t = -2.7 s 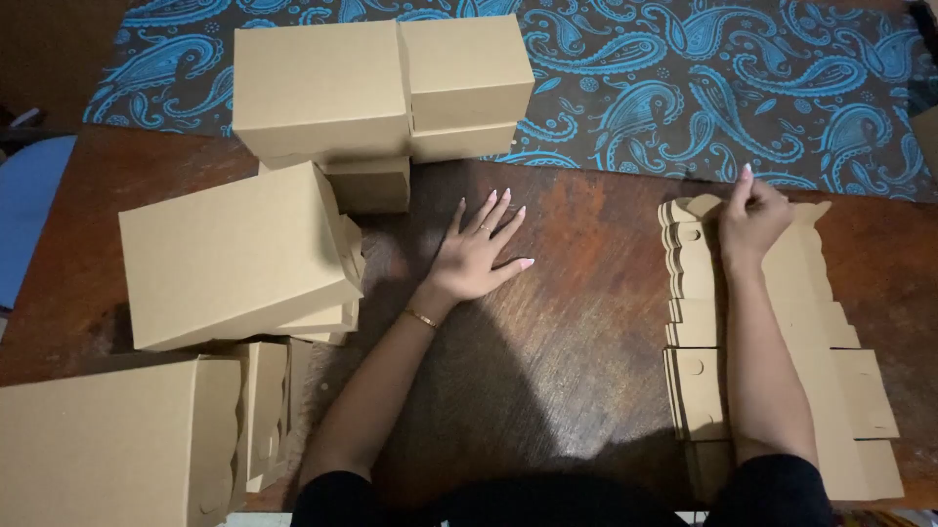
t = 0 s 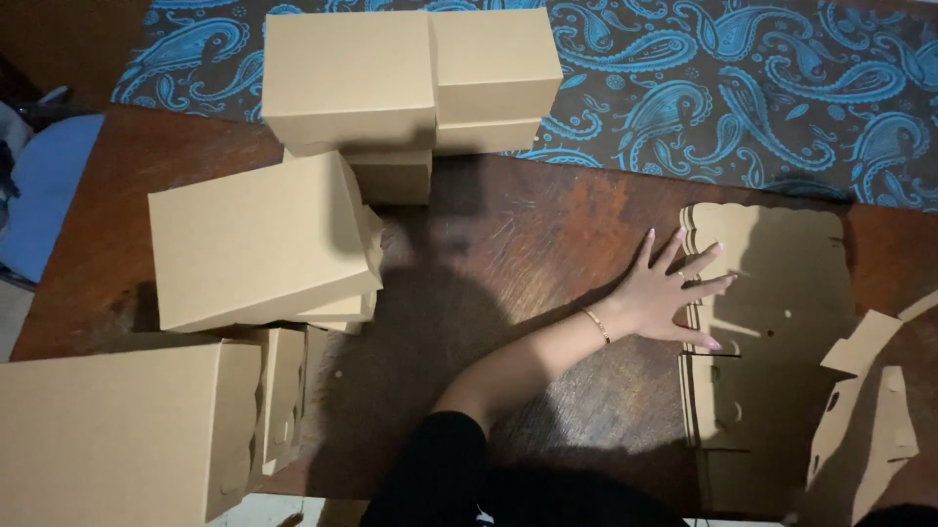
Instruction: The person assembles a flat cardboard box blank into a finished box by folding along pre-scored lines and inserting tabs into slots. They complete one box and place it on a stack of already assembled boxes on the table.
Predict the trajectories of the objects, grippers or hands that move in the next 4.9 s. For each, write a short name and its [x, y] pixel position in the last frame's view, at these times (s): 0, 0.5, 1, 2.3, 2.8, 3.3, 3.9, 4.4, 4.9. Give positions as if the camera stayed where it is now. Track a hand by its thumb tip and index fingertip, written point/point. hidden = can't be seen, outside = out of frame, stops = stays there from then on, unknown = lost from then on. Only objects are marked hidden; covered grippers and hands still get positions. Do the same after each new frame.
scalloped cardboard box blank: hidden hidden [806, 267] [549, 328] [550, 330] [549, 331] [552, 337] [551, 348] [549, 351]
left hand: [717, 351]/[725, 283] [719, 355]/[727, 285] [591, 143]/[641, 167] [546, 257]/[533, 200] [544, 257]/[531, 204] [522, 228]/[480, 178] [496, 208]/[501, 187] [524, 235]/[522, 228] [564, 349]/[549, 314]

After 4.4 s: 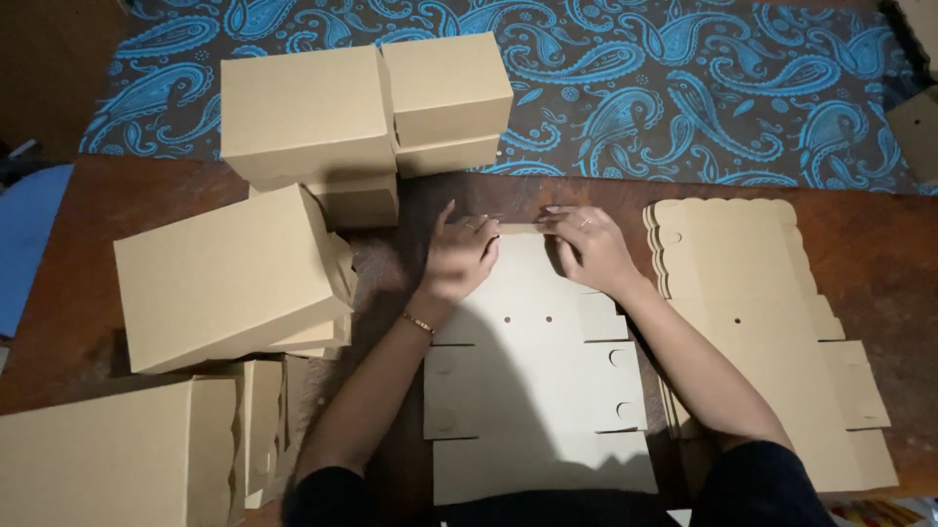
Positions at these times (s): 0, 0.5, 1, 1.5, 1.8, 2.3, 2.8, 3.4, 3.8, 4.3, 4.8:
scalloped cardboard box blank: [532, 346] [530, 348] [529, 344] [536, 343] [533, 338] [533, 339] [534, 362] [533, 366] [529, 368] [528, 351] [522, 313]
left hand: [497, 239]/[495, 233] [538, 341]/[521, 310] [523, 483]/[518, 388] [530, 438]/[524, 351] [529, 435]/[517, 369] [530, 435]/[512, 362] [485, 369]/[494, 348] [500, 390]/[503, 356] [454, 327]/[487, 330] [510, 387]/[493, 348] [509, 435]/[501, 340]
right hand: [554, 237]/[543, 237] [528, 259]/[529, 238] [539, 228]/[524, 218] [551, 299]/[553, 277] [519, 377]/[505, 298] [537, 366]/[512, 306] [608, 402]/[548, 356] [525, 359]/[514, 291] [529, 378]/[516, 295] [611, 383]/[572, 293] [572, 361]/[567, 331]

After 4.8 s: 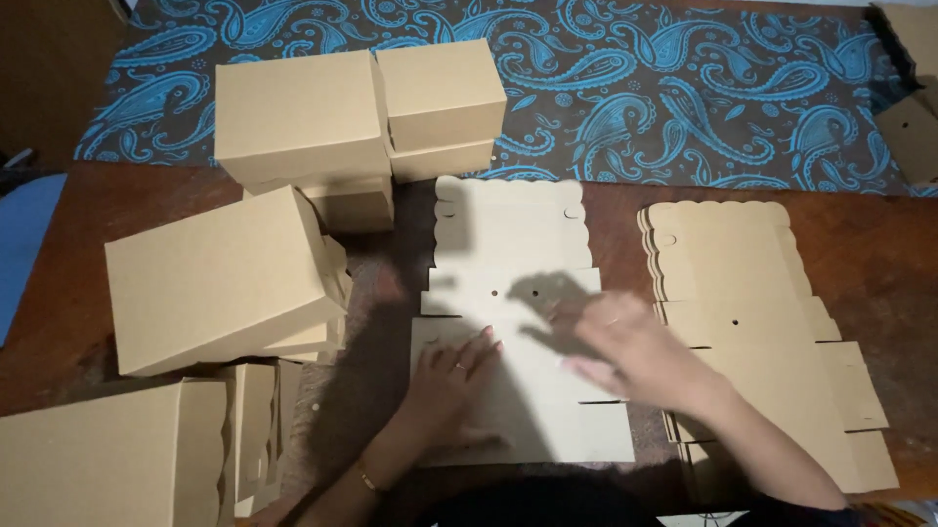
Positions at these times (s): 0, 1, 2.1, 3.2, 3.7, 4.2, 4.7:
scalloped cardboard box blank: [517, 319] [518, 314] [512, 300] [515, 299] [522, 300] stops
left hand: [506, 442]/[497, 346] [510, 460]/[516, 394] [471, 390]/[472, 367] [477, 392]/[463, 325] [478, 374]/[463, 336] [466, 353]/[420, 294] [479, 361]/[432, 297]
right hand: [568, 365]/[562, 335] [559, 468]/[500, 401] [578, 385]/[546, 376] [533, 392]/[535, 391] [573, 317]/[588, 312] [502, 307]/[518, 254] [507, 310]/[495, 264]

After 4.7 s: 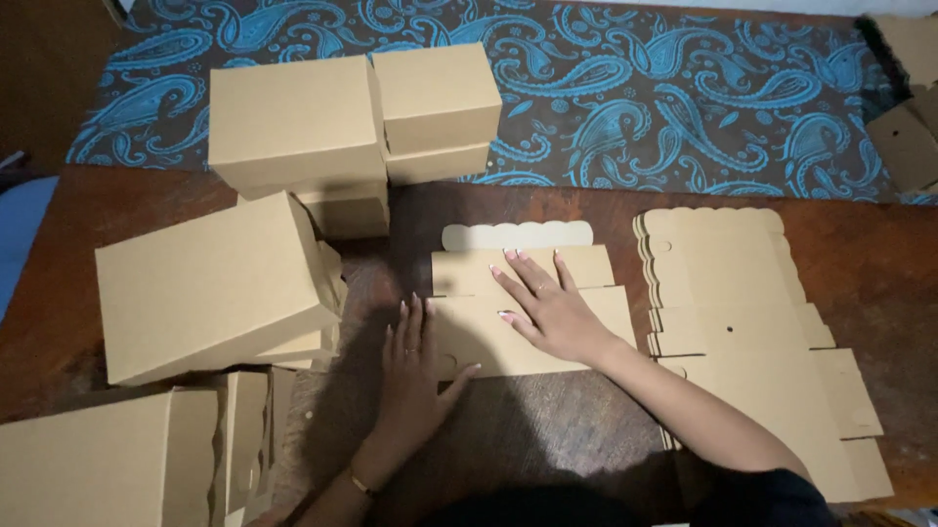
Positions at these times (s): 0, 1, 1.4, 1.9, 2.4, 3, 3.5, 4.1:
scalloped cardboard box blank: [528, 307] [538, 297] [528, 334] [531, 337] [534, 341] [541, 341] [551, 335] [558, 310]
left hand: [477, 367]/[430, 303] [449, 361]/[435, 336] [436, 368]/[433, 341] [475, 368]/[449, 309] [476, 376]/[477, 320] [480, 376]/[486, 326] [497, 363]/[496, 318] [571, 201]/[575, 151]
right hand: [505, 315]/[493, 270] [656, 231]/[656, 178] [650, 197]/[636, 192] [575, 249]/[590, 201] [576, 253]/[581, 212] [582, 244]/[599, 202] [598, 222]/[604, 191] [571, 212]/[570, 178]

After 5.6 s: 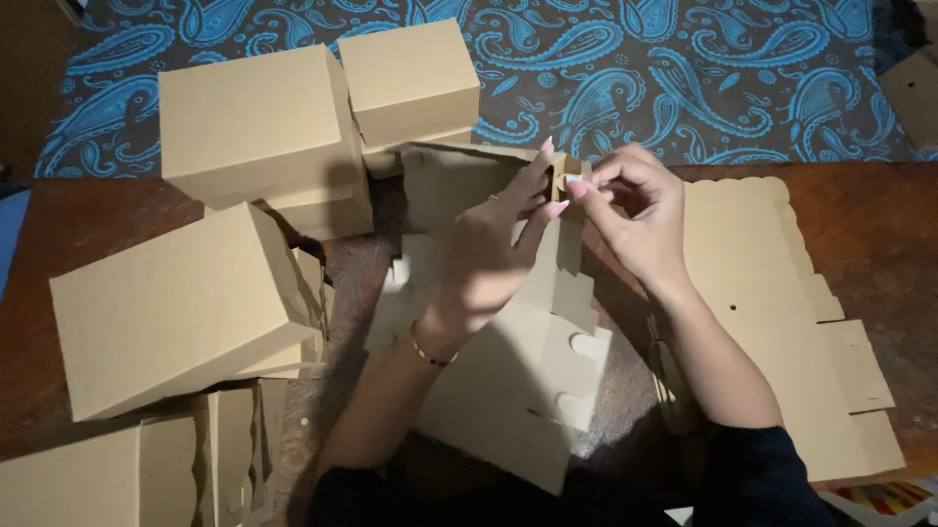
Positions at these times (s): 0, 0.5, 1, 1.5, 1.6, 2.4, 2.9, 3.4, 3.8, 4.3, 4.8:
scalloped cardboard box blank: [495, 303] [491, 305] [467, 301] [460, 291] [460, 289] [546, 251] [553, 266] [553, 272] [547, 275] stops
left hand: [555, 205]/[548, 146] [560, 209]/[546, 149] [557, 199]/[541, 146] [577, 214]/[553, 150] [585, 217]/[555, 152] [451, 168]/[417, 129] [516, 197]/[509, 157] [512, 194]/[503, 193] [508, 193]/[501, 187] [512, 200]/[492, 218] [514, 204]/[501, 203]
right hand: [570, 183]/[585, 190] [564, 190]/[577, 197] [572, 178]/[579, 189] [571, 168]/[580, 179] [567, 167]/[581, 177] [643, 121]/[663, 129] [675, 113]/[667, 128] [642, 136]/[655, 128] [625, 139]/[638, 135] [657, 124]/[657, 144] [651, 124]/[658, 140]

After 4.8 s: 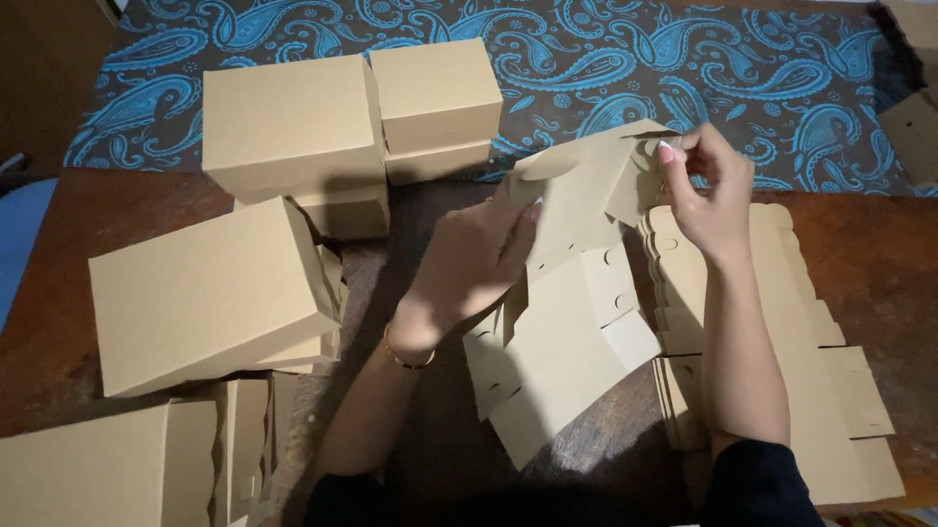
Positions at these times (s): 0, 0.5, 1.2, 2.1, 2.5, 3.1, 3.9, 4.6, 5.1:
left hand: [539, 210]/[525, 209] [532, 213]/[527, 180] [519, 202]/[522, 146] [570, 225]/[551, 210] [584, 226]/[571, 233] [588, 238]/[574, 234] [582, 232]/[566, 230] [558, 224]/[544, 244] [571, 227]/[557, 225]
right hand: [666, 144]/[672, 160] [676, 154]/[691, 166] [681, 159]/[706, 189] [618, 229]/[611, 247] [603, 228]/[629, 260] [602, 235]/[603, 267] [595, 233]/[581, 265] [575, 235]/[581, 261] [590, 222]/[581, 238]

